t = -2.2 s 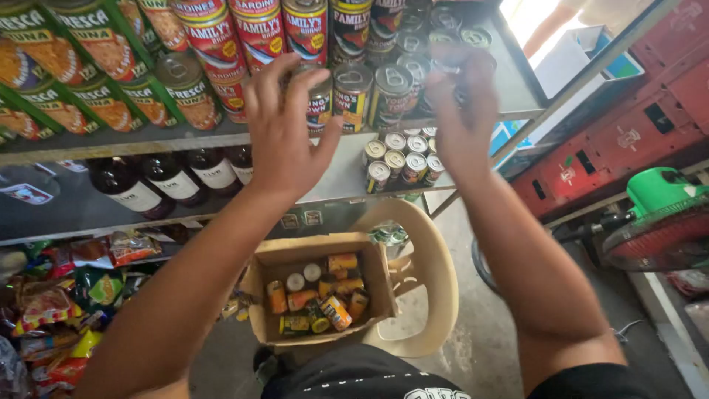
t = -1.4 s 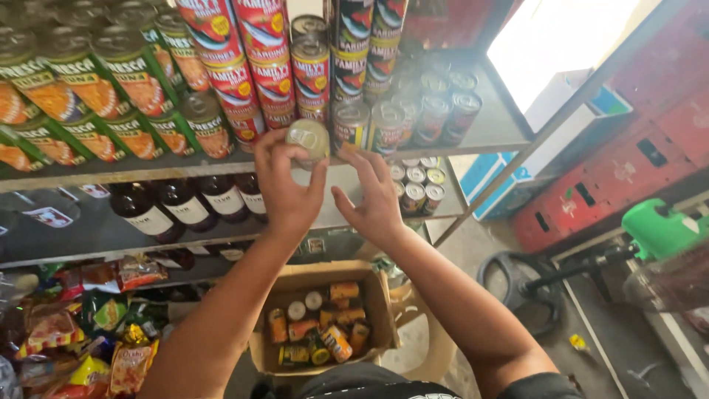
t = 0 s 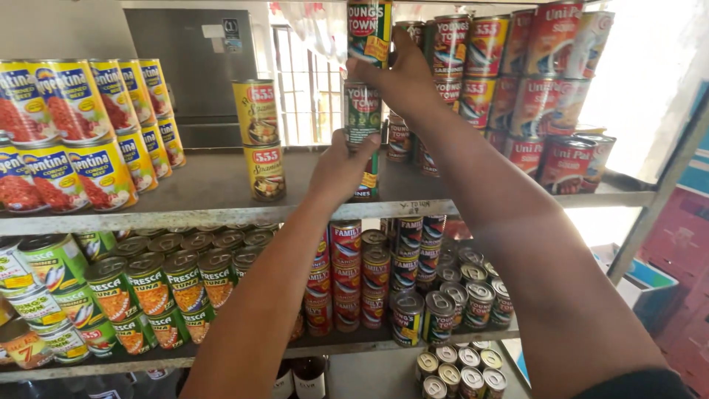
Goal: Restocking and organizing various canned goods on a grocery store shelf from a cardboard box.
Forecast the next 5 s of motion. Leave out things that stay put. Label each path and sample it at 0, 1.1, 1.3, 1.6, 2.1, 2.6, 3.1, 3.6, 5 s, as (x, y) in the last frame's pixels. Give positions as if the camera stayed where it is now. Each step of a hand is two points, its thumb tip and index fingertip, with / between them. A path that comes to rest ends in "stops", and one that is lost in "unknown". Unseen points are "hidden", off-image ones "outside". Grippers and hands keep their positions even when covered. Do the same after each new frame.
green Young's Town sardine can: (369, 33) (365, 46) (363, 45) (360, 45) (385, 40) (401, 42) (404, 44) (406, 44) hidden
light green Young's Town sardine can: (362, 112) (365, 112) (363, 110) (361, 109) (383, 104) (398, 100) (401, 101) (404, 97) hidden
green Young's Town sardine can: (366, 175) (366, 174) (364, 173) (361, 169) (382, 160) (397, 148) (401, 143) (403, 140) hidden
green Young's Town sardine can: (407, 318) (407, 318) (407, 318) (407, 318) (407, 318) (407, 318) (407, 318) (407, 318) (398, 304)
green Young's Town sardine can: (439, 317) (439, 317) (439, 317) (439, 317) (439, 317) (439, 317) (439, 317) (439, 317) (428, 304)
left hand: (376, 137)/(351, 142) (377, 153)/(349, 145) (375, 173)/(347, 148) (360, 181)/(351, 155) (381, 172)/(362, 150) (394, 161)/(374, 138) (389, 153)/(377, 133) (392, 157)/(384, 153) (409, 320)/(398, 294)
right hand: (351, 65)/(368, 41) (364, 145)/(372, 135) (377, 171)/(378, 163) (397, 179)/(402, 164) (403, 179)/(407, 171) (400, 184)/(398, 162) (399, 183)/(396, 156) (401, 182)/(395, 162) (420, 317)/(425, 294)

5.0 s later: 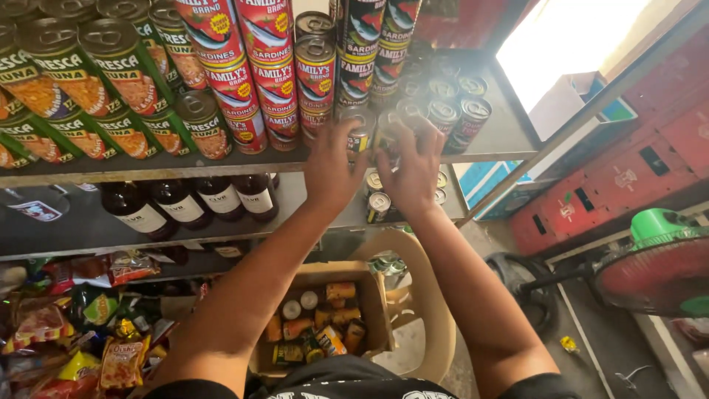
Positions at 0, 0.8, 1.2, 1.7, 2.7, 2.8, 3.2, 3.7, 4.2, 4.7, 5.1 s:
green Young's Town sardine can: (354, 133) (348, 140) outside outside outside outside outside outside stops
green Young's Town sardine can: (393, 135) (394, 154) outside outside outside outside outside stops
green Young's Town sardine can: (418, 129) (418, 129) (418, 129) (418, 129) (418, 129) (418, 129) (418, 129) (418, 129) (418, 129) (400, 130) (402, 126)
left hand: (366, 153)/(356, 120) (359, 162)/(330, 110) outside outside outside outside outside outside (407, 137)/(411, 95) (403, 147)/(399, 122) (413, 147)/(403, 113)
right hand: (380, 151)/(393, 122) (371, 169)/(407, 136) outside unknown

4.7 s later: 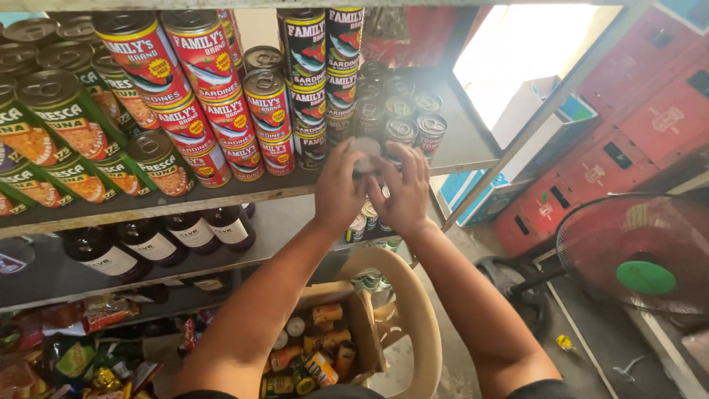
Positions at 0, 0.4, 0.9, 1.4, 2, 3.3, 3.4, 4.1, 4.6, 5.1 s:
green Young's Town sardine can: (364, 158) (361, 157) outside outside outside outside outside outside outside outside
left hand: (366, 175)/(359, 153) (368, 179)/(352, 149) outside outside outside outside outside outside outside outside
right hand: (369, 179)/(375, 157) (369, 191)/(388, 133) outside unknown

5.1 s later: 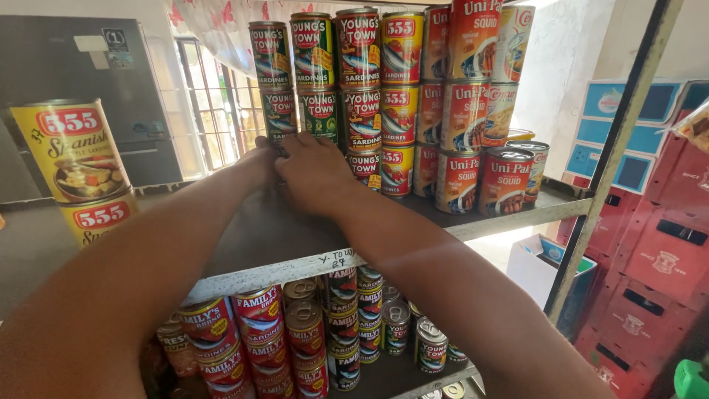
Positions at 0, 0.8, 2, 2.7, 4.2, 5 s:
green Young's Town sardine can: (280, 113) (282, 112) hidden hidden hidden (263, 93)
green Young's Town sardine can: hidden hidden hidden hidden (420, 359) (355, 233)
green Young's Town sardine can: (431, 347) (431, 347) (431, 347) hidden (453, 329) (423, 143)
left hand: (283, 177)/(278, 158) (288, 161)/(277, 148) (263, 238)/(260, 226) (389, 365)/(392, 332) (439, 374)/(405, 336) (396, 288)/(321, 172)
right hand: (287, 192)/(287, 175) (289, 194)/(287, 178) (258, 195)/(282, 184) (433, 316)/(431, 303) (442, 344)/(466, 311) (390, 197)/(462, 115)

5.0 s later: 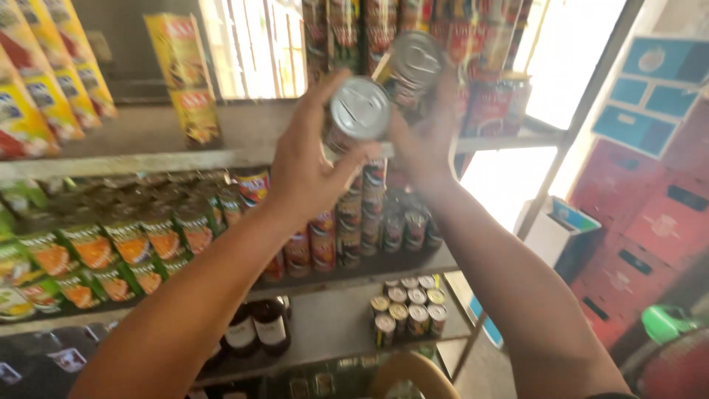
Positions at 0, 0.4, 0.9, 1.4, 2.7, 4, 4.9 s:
green Young's Town sardine can: (357, 114) (277, 62) (281, 106) (286, 107) hidden (281, 112) (281, 112)
green Young's Town sardine can: (411, 72) (325, 63) (315, 103) (322, 108) hidden (318, 112) (318, 112)
green Young's Town sardine can: hidden hidden hidden hidden (384, 222) (389, 224) (249, 106)
green Young's Town sardine can: hidden hidden hidden hidden (411, 219) (426, 224) (350, 106)
left hand: (377, 152)/(342, 76) (300, 79)/(256, 37) (297, 96)/(266, 81) (295, 101)/(265, 63) (398, 242)/(394, 216) (398, 237)/(385, 195) (254, 97)/(236, 77)
right hand: (386, 106)/(438, 54) (306, 75)/(335, 34) (300, 112)/(329, 71) (306, 109)/(336, 68) (409, 242)/(418, 208) (407, 234)/(430, 201) (337, 91)/(360, 78)

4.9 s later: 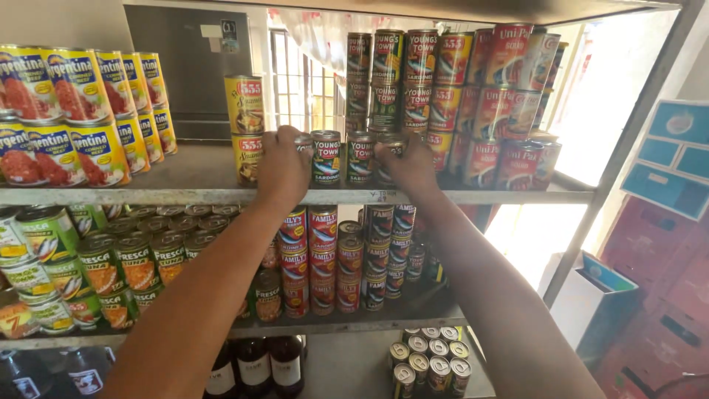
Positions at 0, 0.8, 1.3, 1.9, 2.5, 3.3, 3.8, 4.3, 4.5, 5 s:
green Young's Town sardine can: (326, 157) hidden hidden hidden (321, 162) (354, 50) (364, 48) (357, 49) stops
green Young's Town sardine can: (389, 158) (392, 148) (366, 110) (355, 112) (360, 112) (360, 112) (360, 112) (356, 110) stops
left hand: (307, 149)/(294, 133) (360, 160)/(337, 131) (357, 163)/(327, 128) (356, 164)/(324, 123) (337, 151)/(317, 124) (369, 27)/(332, 7) (380, 52)/(344, 31) (358, 161)/(335, 143) (360, 160)/(338, 145) (351, 150)/(329, 137)
right hand: (378, 145)/(397, 134) (375, 151)/(389, 130) (352, 111)/(373, 93) (346, 134)/(357, 124) (351, 139)/(356, 135) (350, 140)/(362, 135) (352, 139)/(364, 135) (348, 176)/(373, 128) (347, 177)/(368, 134) (353, 173)/(359, 161)

